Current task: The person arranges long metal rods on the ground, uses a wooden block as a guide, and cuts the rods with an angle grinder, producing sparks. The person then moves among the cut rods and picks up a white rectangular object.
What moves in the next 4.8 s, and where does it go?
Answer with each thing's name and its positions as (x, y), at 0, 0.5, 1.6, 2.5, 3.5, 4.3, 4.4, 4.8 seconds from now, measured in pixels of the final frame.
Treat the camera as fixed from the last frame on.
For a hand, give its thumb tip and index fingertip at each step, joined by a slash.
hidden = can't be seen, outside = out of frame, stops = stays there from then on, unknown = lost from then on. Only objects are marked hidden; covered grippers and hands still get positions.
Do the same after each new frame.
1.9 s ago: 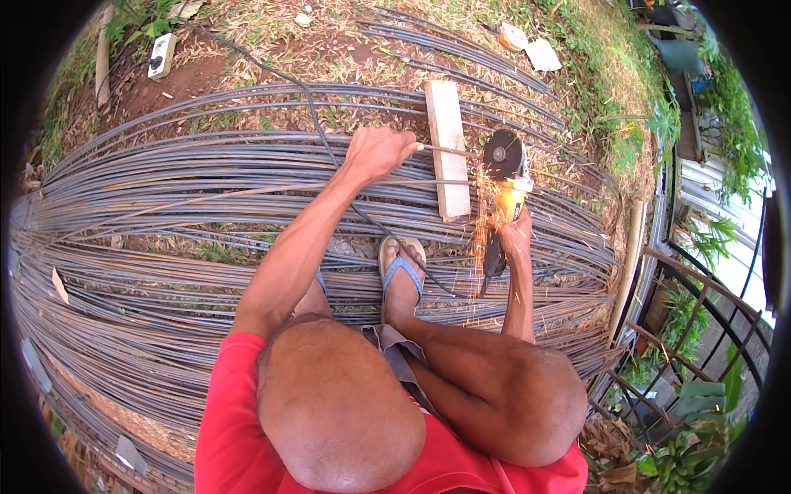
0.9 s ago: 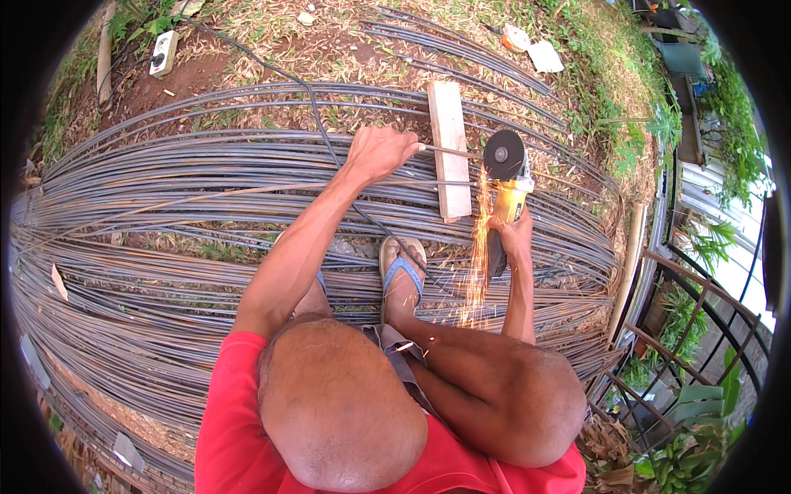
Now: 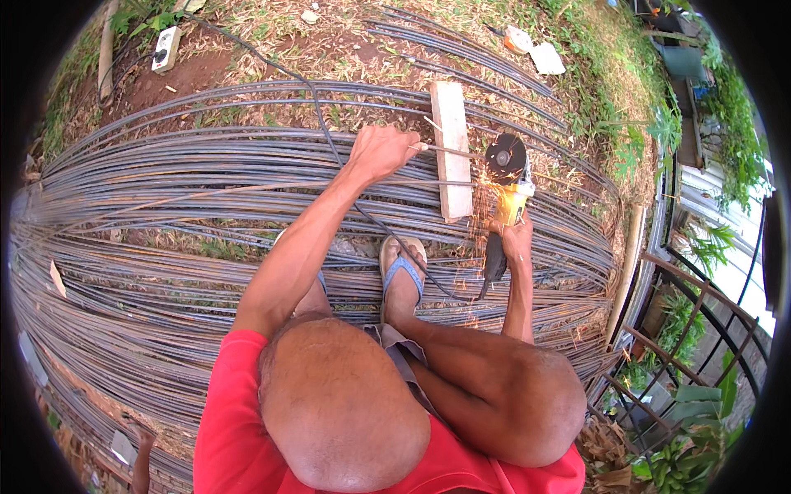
yellow angle grinder: (510, 204) (512, 203) (511, 200) (512, 206) (511, 207) (472, 153) (461, 152) (427, 142)
long steel rod: (403, 144) (402, 145) (403, 145) (405, 144) (403, 143) (443, 148) (449, 149) (476, 154)
left hand: (423, 148)/(414, 145) (423, 148)/(409, 147) (424, 147)/(412, 146) (423, 147)/(410, 146) (423, 146)/(413, 144) (475, 179)/(471, 169) (468, 183)/(465, 169) (432, 181)/(439, 164)
right hand: (492, 224)/(503, 207) (492, 224)/(503, 208) (494, 221)/(504, 203) (492, 226)/(503, 210) (492, 226)/(502, 212) (443, 176)/(488, 146) (425, 173)/(491, 139) (470, 197)/(492, 165)

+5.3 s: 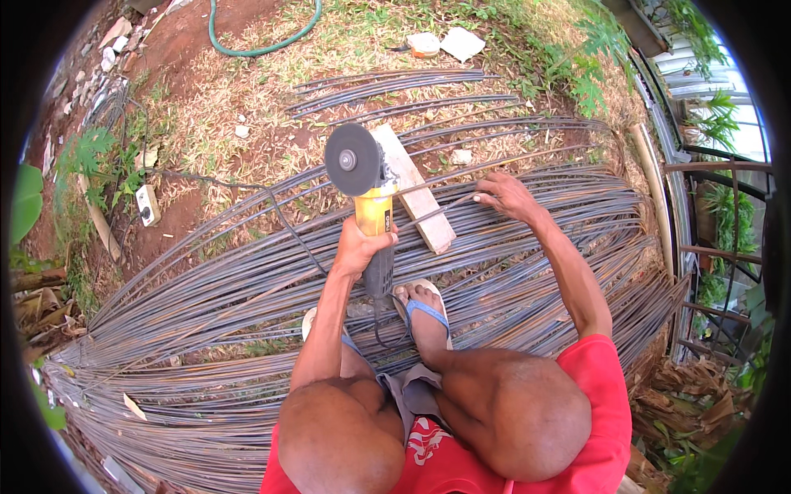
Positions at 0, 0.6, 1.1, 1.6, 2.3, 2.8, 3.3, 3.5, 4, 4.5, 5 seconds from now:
yellow angle grinder: (372, 210) (374, 213) (371, 215) (372, 216) (371, 220) (374, 221) (375, 226) (363, 220) (359, 207) (366, 197) (369, 189)
short steel rod: (514, 189) (516, 192) (518, 195) (520, 243) (480, 107) (458, 119) stops
short steel rod: (514, 157) (514, 157) (514, 157) (514, 157) (514, 157) (517, 159) (518, 174) (516, 174) (515, 173) (516, 179) (529, 170)
left hand: (394, 238)/(392, 226) (394, 235)/(391, 225) (394, 237)/(389, 223) (394, 237)/(388, 221) (393, 238)/(387, 222) (396, 240)/(389, 223) (396, 240)/(389, 221) (388, 236)/(379, 220) (379, 226)/(366, 213) (383, 221)/(370, 214) (384, 214)/(372, 210)
right hand: (477, 199)/(478, 189) (475, 200)/(481, 193) (477, 201)/(482, 195) (480, 226)/(495, 231) (470, 125)/(468, 116) (484, 170)/(483, 163) (484, 183)/(494, 180) (484, 184)/(497, 183) (483, 183)/(496, 181) (481, 182)/(490, 181) (491, 176)/(516, 175)

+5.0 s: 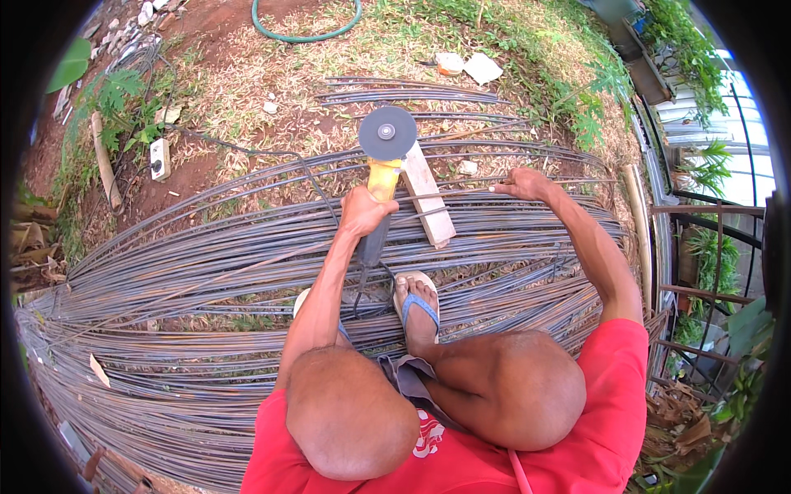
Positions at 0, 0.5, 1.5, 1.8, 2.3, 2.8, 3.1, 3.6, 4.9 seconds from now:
yellow angle grinder: (382, 182) (386, 185) (379, 182) (383, 183) (381, 184) (368, 181) (375, 176) (442, 193) (558, 206)
long steel rod: (425, 214) (425, 214) (425, 214) (425, 214) (425, 214) (425, 214) hidden hidden (343, 225)
short steel rod: (529, 184) (514, 195) (518, 183) (513, 195) (527, 169) (469, 135) (486, 160) stops
left hand: (393, 206)/(381, 202) (391, 212)/(380, 207) (389, 208)/(379, 206) (393, 210)/(384, 207) (392, 210)/(379, 205) (384, 205)/(377, 202) (395, 198)/(390, 191) (441, 207)/(434, 185) (300, 246)/(284, 249)
right hand: (493, 188)/(514, 192) (478, 193)/(502, 200) (485, 189)/(514, 192) (480, 198)/(496, 205) (491, 180)/(516, 178) (465, 130)/(476, 117) (397, 231)/(405, 184) (421, 227)/(433, 185) (546, 220)/(519, 192)

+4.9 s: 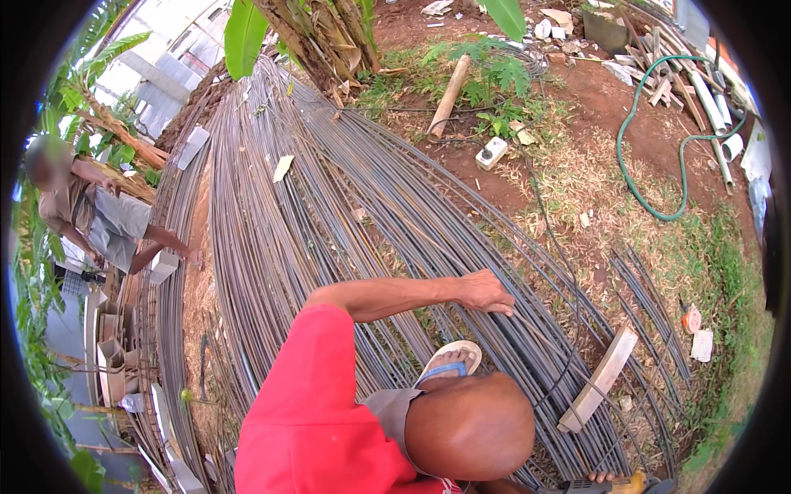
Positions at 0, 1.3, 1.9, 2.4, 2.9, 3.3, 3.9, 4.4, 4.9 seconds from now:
yellow angle grinder: (628, 484) outside outside outside outside outside outside outside outside
long steel rod: (616, 391) (616, 391) (616, 391) (593, 388) (617, 358) (609, 382) stops
long steel rod: (544, 342) (586, 401) stops
left hand: (509, 317)/(498, 304) (563, 348)/(586, 343) (505, 350)/(517, 341) (556, 363)/(544, 356) (589, 342)/(584, 333) (532, 362)/(536, 356) (557, 388)/(560, 384) (524, 348)/(551, 325) (524, 334)/(532, 318)
right hand: (613, 484)/(625, 450) outside outside outside outside outside outside outside/(607, 492) outside/(611, 489)

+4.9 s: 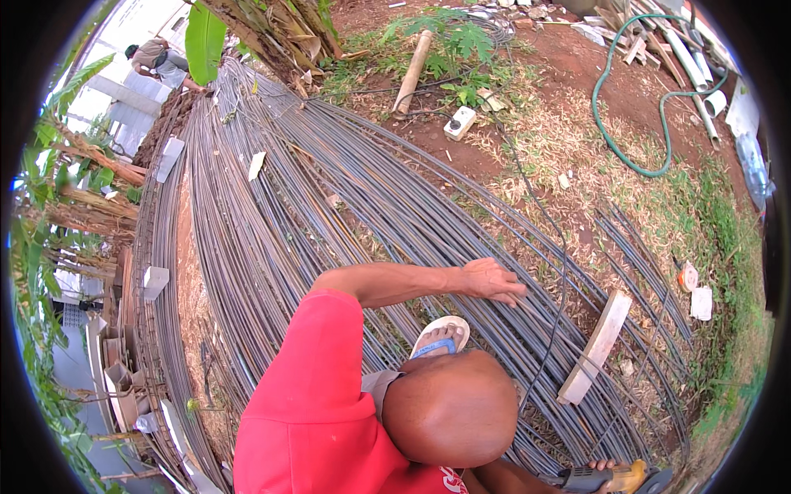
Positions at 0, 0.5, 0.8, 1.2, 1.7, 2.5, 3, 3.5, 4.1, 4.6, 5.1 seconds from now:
yellow angle grinder: (624, 477) (621, 484) (614, 489) (612, 484) (610, 488) outside stops
long steel rod: (583, 358) (583, 358) (571, 356) (588, 333) (597, 334) stops
short steel rod: (633, 389) (633, 389) (633, 389) (633, 389) (633, 389) (635, 379) (680, 357) (647, 417) (653, 429) (649, 433) (643, 428)
left hand: (512, 307)/(519, 289) (548, 334)/(548, 320) (544, 324)/(538, 319) (556, 302)/(552, 296) (563, 284)/(573, 277) (636, 342)/(647, 341) (627, 315)/(630, 312) (609, 391)/(609, 387) (619, 407)/(617, 404) (621, 407)/(618, 406) (618, 401)/(611, 402)
right hand: outside/(620, 460) (603, 489)/(621, 464) outside/(613, 475) (593, 489)/(611, 470) (592, 490)/(610, 472) outside/(602, 486) stops

